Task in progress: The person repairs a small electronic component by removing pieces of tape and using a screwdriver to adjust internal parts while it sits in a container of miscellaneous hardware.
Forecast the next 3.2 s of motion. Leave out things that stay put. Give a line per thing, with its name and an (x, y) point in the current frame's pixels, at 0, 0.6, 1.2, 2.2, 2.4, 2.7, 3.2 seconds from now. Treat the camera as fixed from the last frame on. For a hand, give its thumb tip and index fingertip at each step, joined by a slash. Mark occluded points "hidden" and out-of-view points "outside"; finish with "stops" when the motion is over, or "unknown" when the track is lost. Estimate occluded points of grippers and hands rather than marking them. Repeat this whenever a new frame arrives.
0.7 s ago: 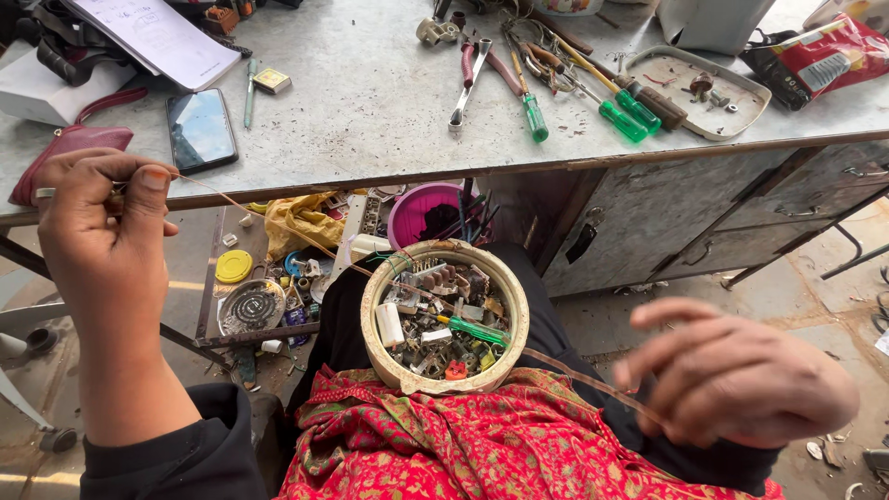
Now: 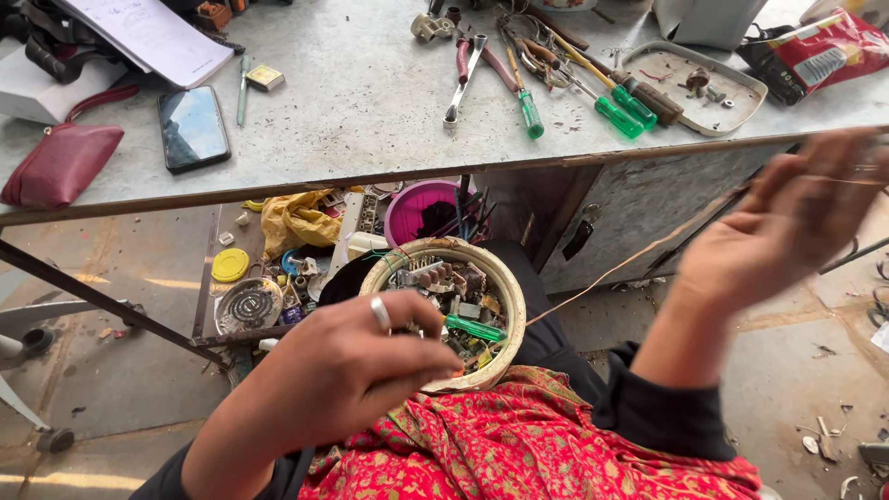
small copper coil component: hidden hidden hidden (432, 282) (446, 298) (431, 295) (405, 289)
thin copper-colored strand: (642, 251) (254, 259) (583, 244) (540, 233) (557, 220) (552, 244) hidden
left hand: (438, 383)/(447, 365) (57, 196)/(60, 197) (484, 374)/(492, 352) (442, 301)/(456, 259) (459, 321)/(464, 270) (481, 361)/(494, 324) (433, 312)/(419, 274)
right hand: (828, 183)/(860, 149) (477, 341)/(446, 340) (686, 208)/(712, 156) (603, 300)/(585, 224) (613, 275)/(618, 193) (550, 300)/(633, 177) (482, 348)/(466, 328)

